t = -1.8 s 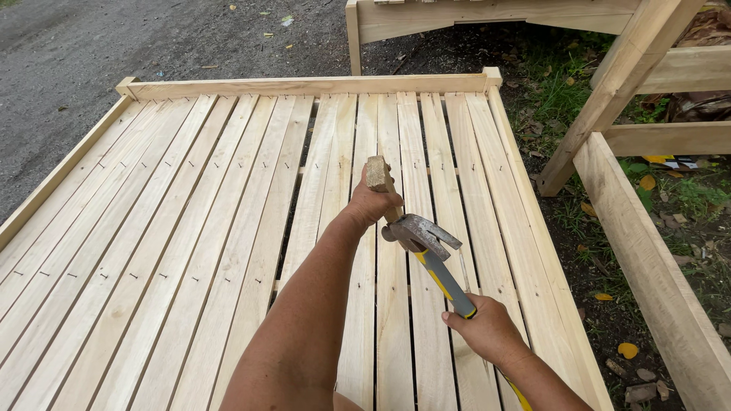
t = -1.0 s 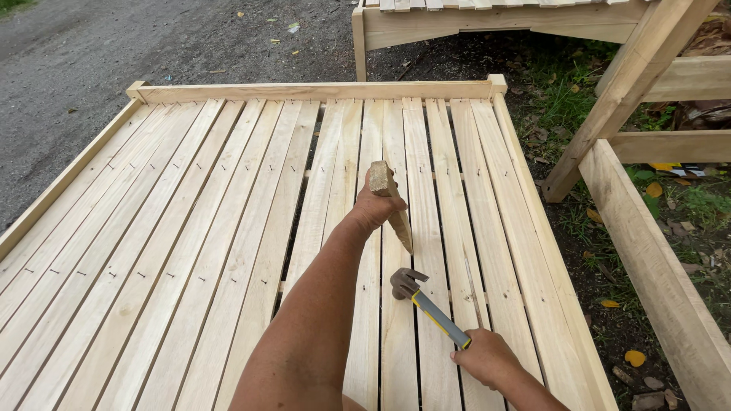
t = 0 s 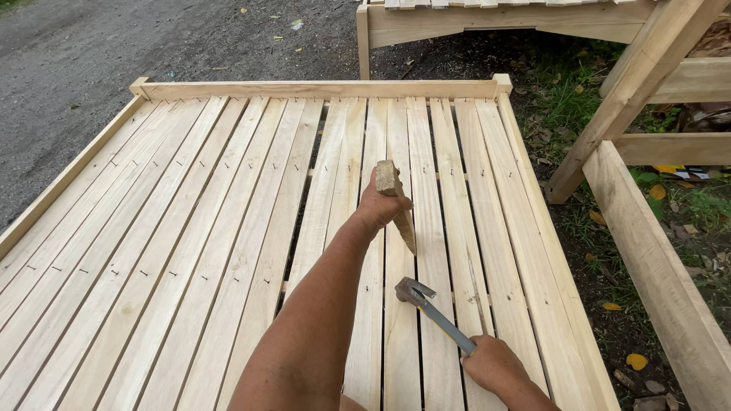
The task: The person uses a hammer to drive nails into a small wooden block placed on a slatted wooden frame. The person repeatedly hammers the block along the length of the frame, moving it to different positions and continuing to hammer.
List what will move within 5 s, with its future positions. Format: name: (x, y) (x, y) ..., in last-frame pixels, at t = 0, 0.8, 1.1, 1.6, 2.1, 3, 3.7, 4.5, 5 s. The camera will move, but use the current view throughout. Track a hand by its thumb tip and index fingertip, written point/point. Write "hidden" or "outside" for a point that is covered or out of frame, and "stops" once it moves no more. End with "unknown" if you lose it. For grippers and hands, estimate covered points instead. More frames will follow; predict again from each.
claw hammer with gray and yellow handle: (440, 320) (441, 319) (442, 319) (455, 207) (425, 202) (419, 221) (424, 227) (424, 230) (441, 243)
tapered wooden block: (392, 188) (368, 188) (374, 192) (369, 184) (375, 187) (376, 200) (377, 203) (378, 206) (378, 200)
left hand: (413, 203)/(398, 171) (385, 201)/(368, 164) (389, 208)/(373, 169) (388, 202)/(371, 164) (393, 203)/(379, 168) (397, 212)/(384, 174) (397, 215)/(385, 178) stops
right hand: (466, 359)/(468, 357) (464, 363)/(468, 360) (464, 364)/(469, 360) (443, 255)/(459, 265) (425, 249)/(438, 251) (422, 262)/(435, 265) (422, 272)/(437, 278) (423, 274)/(438, 280) (437, 291)/(452, 298)

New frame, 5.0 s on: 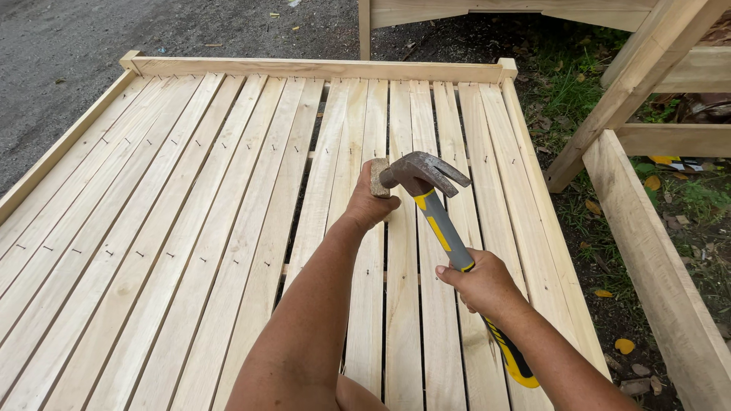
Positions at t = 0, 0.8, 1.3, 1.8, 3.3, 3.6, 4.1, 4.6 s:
claw hammer with gray and yellow handle: (443, 226) (418, 297) (418, 300) (420, 298) (407, 308) (420, 294) (414, 295) (413, 292)
right hand: (438, 274)/(452, 281) (422, 336)/(434, 330) (425, 345)/(438, 339) (423, 332)/(435, 341) (423, 345)/(431, 345) (426, 332)/(440, 341) (424, 336)/(436, 335) (423, 329)/(431, 326)

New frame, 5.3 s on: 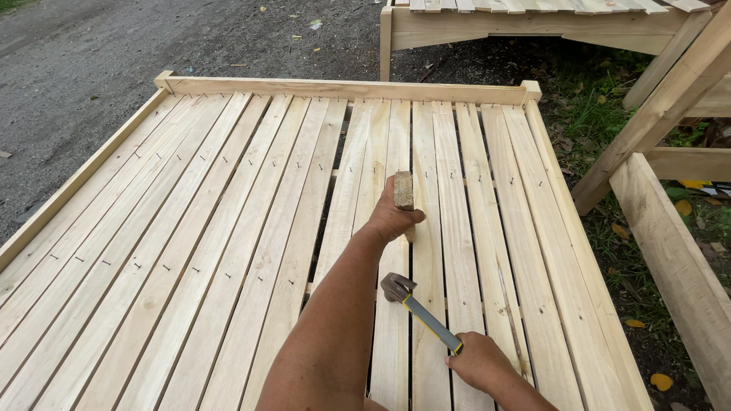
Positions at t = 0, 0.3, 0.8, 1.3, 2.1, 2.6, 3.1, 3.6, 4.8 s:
claw hammer with gray and yellow handle: (428, 320) (431, 317) (423, 321) (422, 318) (429, 322) (424, 313) (425, 304) (429, 292) (418, 233)
tapered wooden block: (403, 195) (404, 194) (413, 204) (410, 201) (411, 193) (464, 155) (354, 182) (355, 189) (370, 212)
left hand: (424, 216)/(408, 177) (424, 215)/(410, 179) (430, 222)/(415, 184) (431, 225)/(418, 190) (442, 224)/(419, 186) (481, 187)/(465, 144) (377, 197)/(359, 165) (381, 208)/(358, 169) (392, 206)/(372, 172)
right hand: (446, 359)/(454, 352) (444, 355)/(451, 351) (433, 365)/(440, 358) (437, 362)/(445, 356) (439, 370)/(451, 372) (432, 357)/(444, 352) (433, 346)/(443, 347) (430, 332)/(443, 339) (418, 270)/(437, 279)

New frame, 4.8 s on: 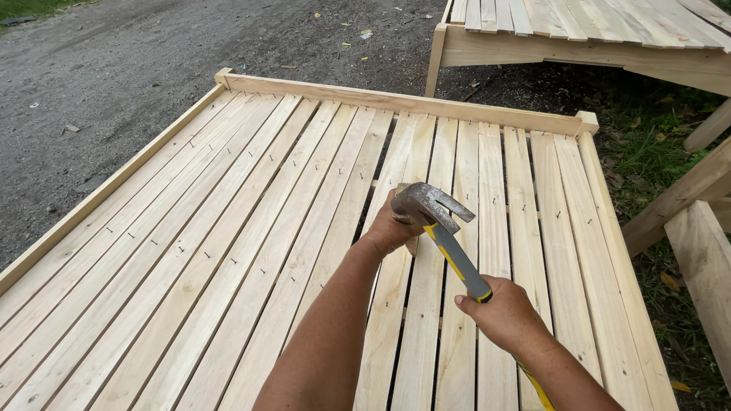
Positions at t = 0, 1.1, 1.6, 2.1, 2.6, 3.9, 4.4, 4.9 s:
claw hammer with gray and yellow handle: (457, 257) (464, 266) (456, 338) (434, 328) (434, 321) (433, 337) (445, 355) (456, 309)
tapered wooden block: (408, 228) (409, 211) (407, 210) (406, 210) (405, 211) (405, 210) (407, 208) (402, 205)
right hand: (453, 294)/(471, 306) (454, 307)/(470, 321) (457, 373)/(467, 377) (442, 366)/(451, 364) (438, 367)/(449, 366) (447, 376)/(455, 366) outside/(479, 407) (461, 374)/(480, 387)

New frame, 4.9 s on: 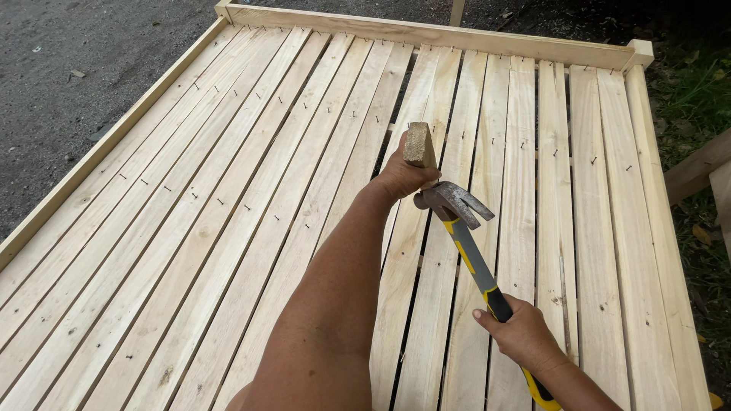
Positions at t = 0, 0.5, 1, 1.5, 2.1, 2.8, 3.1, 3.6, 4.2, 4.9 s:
claw hammer with gray and yellow handle: (474, 257) (456, 275) (447, 281) (452, 281) (452, 280) (454, 278) (452, 271) (455, 158) (452, 174) (454, 183)
tapered wooden block: (420, 148) (421, 151) (423, 152) (424, 151) (366, 101) (379, 145) (388, 139) (389, 136) (389, 147) (393, 153)
left hand: (440, 176)/(421, 133) (439, 176)/(420, 131) (441, 173)/(423, 131) (443, 174)/(426, 128) (387, 119)/(359, 91) (394, 166)/(381, 121) (403, 163)/(387, 114) (406, 159)/(389, 108) (409, 161)/(394, 116) (410, 167)/(395, 129)
right hand: (475, 318)/(495, 331) (470, 326)/(487, 332) (468, 324)/(480, 322) (475, 332)/(485, 324) (478, 331)/(487, 329) (479, 331)/(489, 334) (469, 324)/(483, 330) (460, 215)/(480, 227) (462, 234)/(480, 244) (468, 241)/(487, 251)

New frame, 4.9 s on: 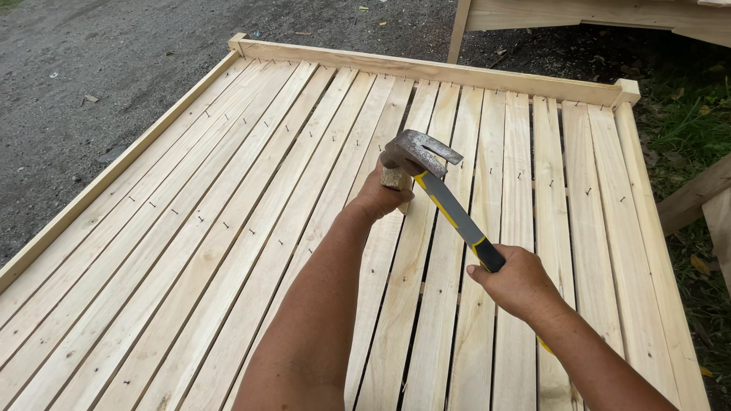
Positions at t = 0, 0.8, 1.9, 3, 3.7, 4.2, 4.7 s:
claw hammer with gray and yellow handle: (455, 211) (450, 212) (456, 221) (457, 236) (467, 253) (451, 301) (428, 295)
right hand: (469, 269)/(487, 279) (465, 272)/(482, 283) (469, 282)/(492, 296) (464, 295)/(489, 311) (471, 310)/(493, 327) (466, 351)/(478, 357) (444, 344)/(456, 343)

